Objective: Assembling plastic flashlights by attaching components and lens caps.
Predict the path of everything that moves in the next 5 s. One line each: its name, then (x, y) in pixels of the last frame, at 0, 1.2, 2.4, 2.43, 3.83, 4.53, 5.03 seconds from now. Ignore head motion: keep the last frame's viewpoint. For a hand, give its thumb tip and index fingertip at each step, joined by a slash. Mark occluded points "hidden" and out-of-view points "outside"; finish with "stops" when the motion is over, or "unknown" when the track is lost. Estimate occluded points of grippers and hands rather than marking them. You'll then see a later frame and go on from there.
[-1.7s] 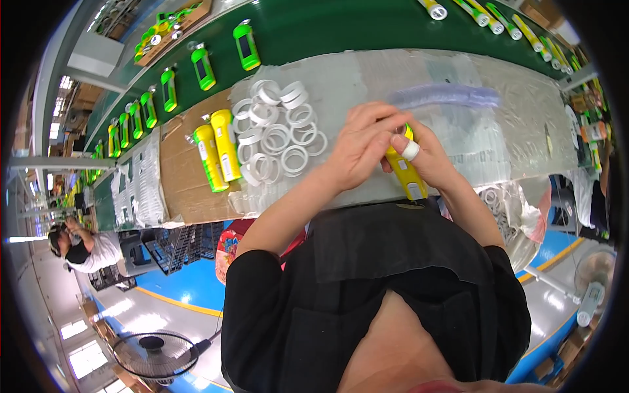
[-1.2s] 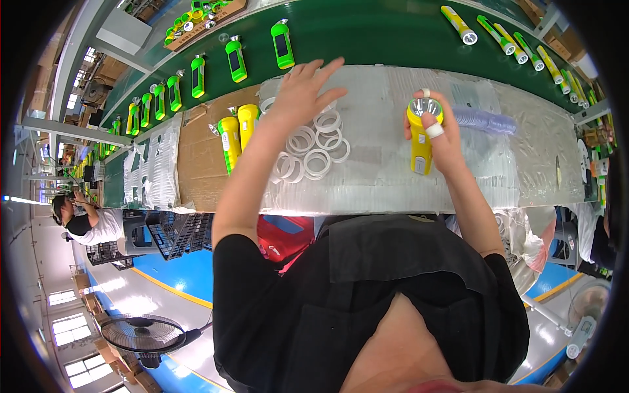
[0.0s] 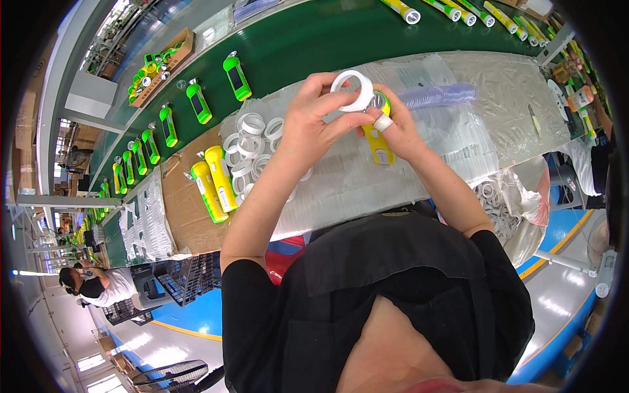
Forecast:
yellow and green flashlight: (378, 133) (392, 145) (397, 142) (398, 149) (388, 13) stops
yellow and green flashlight: (236, 77) (236, 77) (236, 77) (236, 77) (369, 172) (397, 166) (391, 171)
white plastic ring cap: (351, 90) (404, 111) (438, 110) (444, 119) (375, 24) stops
left hand: (366, 118)/(359, 91) (409, 137)/(403, 110) (404, 184)/(403, 103) (405, 194)/(412, 124) (356, 108)/(360, 94) (377, 118)/(366, 94) (374, 139)/(383, 116)
right hand: (365, 107)/(358, 92) (406, 125)/(411, 100) (428, 118)/(414, 80) (437, 123)/(418, 82) (360, 156)/(347, 143) (407, 120)/(390, 114) (384, 136)/(370, 126)

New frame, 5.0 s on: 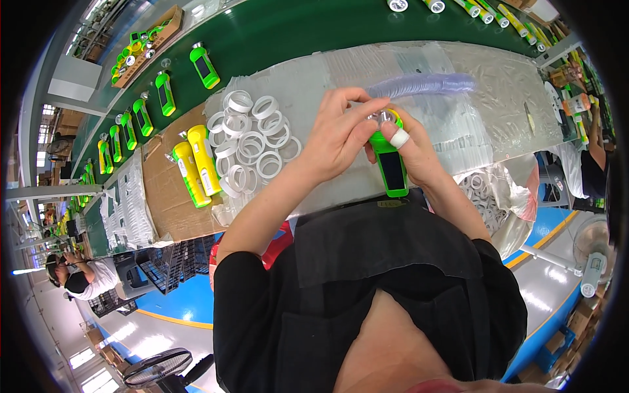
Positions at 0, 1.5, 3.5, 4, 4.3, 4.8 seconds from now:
yellow and green flashlight: (389, 157) (359, 115) (383, 155) outside outside outside
yellow and green flashlight: (204, 66) (204, 66) (204, 66) (204, 66) (244, 39) (385, 136)
white plastic ring cap: hidden (347, 83) (448, 121) outside (402, 4) (402, 4)
left hand: (371, 122)/(382, 99) (353, 112)/(349, 85) (379, 178)/(405, 115) (260, 49)/(236, 31) (263, 54)/(256, 37) (360, 87)/(358, 67)
right hand: (382, 119)/(367, 109) (362, 93)/(355, 58) (435, 127)/(407, 72) outside (370, 7)/(372, 3) (388, 112)/(370, 100)

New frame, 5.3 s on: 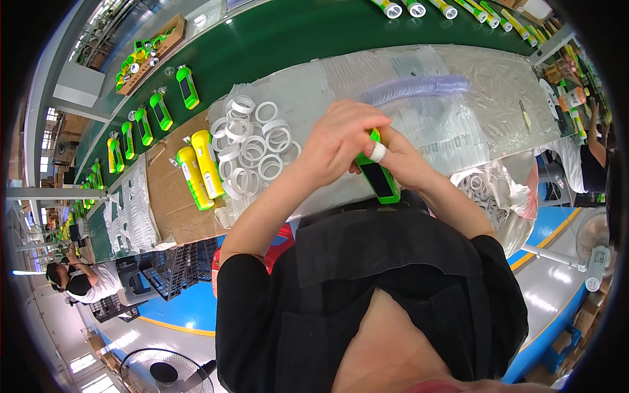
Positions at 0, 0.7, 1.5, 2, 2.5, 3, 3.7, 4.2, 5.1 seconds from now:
yellow and green flashlight: (376, 170) (402, 148) (349, 111) (357, 110) (362, 112) (374, 120) (381, 124) (377, 122) (316, 20)
white plastic ring cap: hidden hidden hidden (321, 63) (350, 81) (385, 87) (391, 88) (391, 83) (352, 10)
left hand: (366, 127)/(385, 118) (367, 107)/(360, 81) (315, 95)/(309, 82) (323, 85)/(320, 78) (356, 112)/(354, 87) (393, 117)/(383, 90) (399, 110)/(389, 85) (398, 109)/(389, 83) (270, 54)/(248, 34)
right hand: (361, 137)/(348, 125) (403, 106)/(385, 101) (356, 94)/(346, 81) (348, 93)/(343, 78) (358, 93)/(357, 59) (401, 103)/(385, 75) (392, 91)/(414, 71) (389, 92)/(395, 72) (352, 4)/(353, 3)

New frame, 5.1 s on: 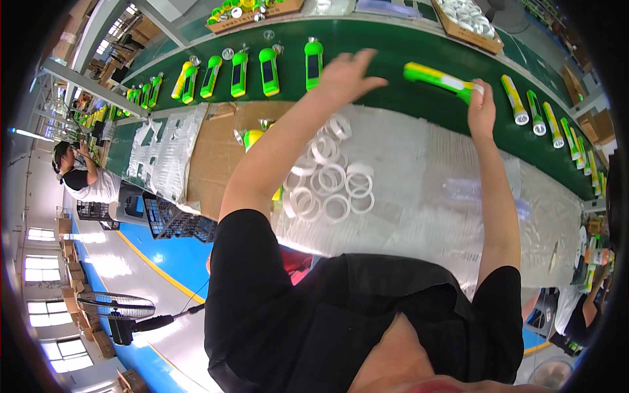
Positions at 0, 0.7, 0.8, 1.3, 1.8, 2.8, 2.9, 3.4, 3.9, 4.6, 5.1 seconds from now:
yellow and green flashlight: (442, 82) (520, 117) stops
yellow and green flashlight: (313, 64) (451, 190) (459, 227) (434, 277) (466, 282) (436, 269) (438, 266) (453, 235) (461, 242) (468, 266) (461, 264)
white plastic ring cap: (477, 93) (521, 125) stops
white plastic ring cap: hidden hidden hidden hidden hidden hidden hidden (439, 188) (471, 210) (484, 225) (487, 223)
left hand: (385, 88)/(374, 54) (429, 199)/(447, 149) (439, 196)/(451, 151) (443, 209)/(449, 210) (456, 196)/(459, 173) (432, 215)/(448, 204) (432, 213)/(448, 200) (415, 173)/(415, 163) (446, 204)/(455, 187) (466, 228)/(474, 204) (471, 223)/(478, 201)
right hand: (478, 85)/(478, 82) (463, 148)/(452, 145) (464, 185)/(455, 175) (429, 242)/(420, 215) (476, 225)/(465, 205) (440, 213)/(432, 188) (442, 211)/(436, 185) (440, 189)/(442, 168) (456, 188)/(467, 157) (472, 214)/(484, 196) (468, 211)/(488, 192)

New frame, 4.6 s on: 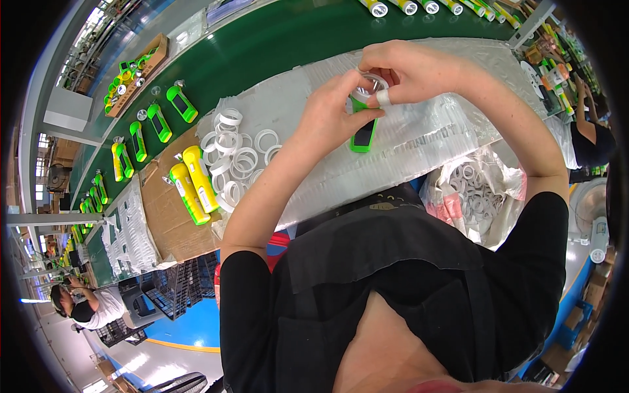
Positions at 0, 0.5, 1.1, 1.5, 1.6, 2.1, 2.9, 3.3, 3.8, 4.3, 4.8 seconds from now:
yellow and green flashlight: (365, 120) (366, 124) (363, 124) (369, 153) (353, 89) (357, 8) (370, 5) stops
yellow and green flashlight: (181, 103) (181, 103) (181, 103) (181, 103) (181, 103) (187, 99) (355, 115) (369, 162) (387, 138) (408, 133) (377, 147)
white plastic ring cap: (371, 87) (377, 86) (374, 86) (433, 104) (385, 71) (371, 20) (372, 10) stops
left hand: (381, 114)/(369, 89) (385, 108)/(372, 84) (383, 109)/(373, 85) (400, 191)/(411, 133) (359, 120)/(354, 74) (211, 98)/(195, 86) (326, 91)/(323, 86) (345, 109)/(357, 114) (350, 99)/(346, 74) (352, 107)/(345, 82) (353, 129)/(367, 106)
right hand: (376, 98)/(376, 78) (368, 97)/(378, 72) (373, 97)/(379, 78) (441, 111)/(398, 65) (378, 58)/(368, 49) (366, 12)/(377, 8) (349, 105)/(340, 100) (354, 150)/(336, 144) (383, 106)/(366, 99) (402, 104)/(383, 99) (359, 125)/(345, 119)

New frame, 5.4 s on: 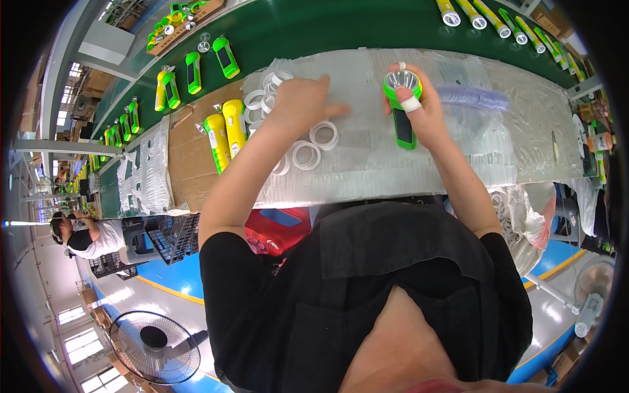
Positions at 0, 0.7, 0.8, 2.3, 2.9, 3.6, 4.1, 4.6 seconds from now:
yellow and green flashlight: (403, 110) (413, 110) (415, 111) (421, 128) (419, 128) (406, 155) outside (445, 0)
yellow and green flashlight: (225, 57) (225, 57) (225, 57) (225, 57) (225, 57) (225, 57) (225, 57) (344, 36)
white plastic ring cap: hidden (398, 74) (400, 76) (433, 94) (434, 94) (462, 134) (434, 3) (451, 12)
left hand: (340, 112)/(321, 89) (390, 103)/(391, 78) (391, 107)/(394, 81) (432, 117)/(428, 91) (435, 117)/(430, 91) (408, 164)/(433, 135) (282, 35)/(252, 16) (345, 63)/(328, 21)
right hand: (394, 86)/(389, 69) (394, 92)/(386, 71) (397, 95)/(388, 71) (422, 103)/(447, 84) (432, 99)/(443, 81) (450, 140)/(430, 93) outside (369, 35)/(370, 39)

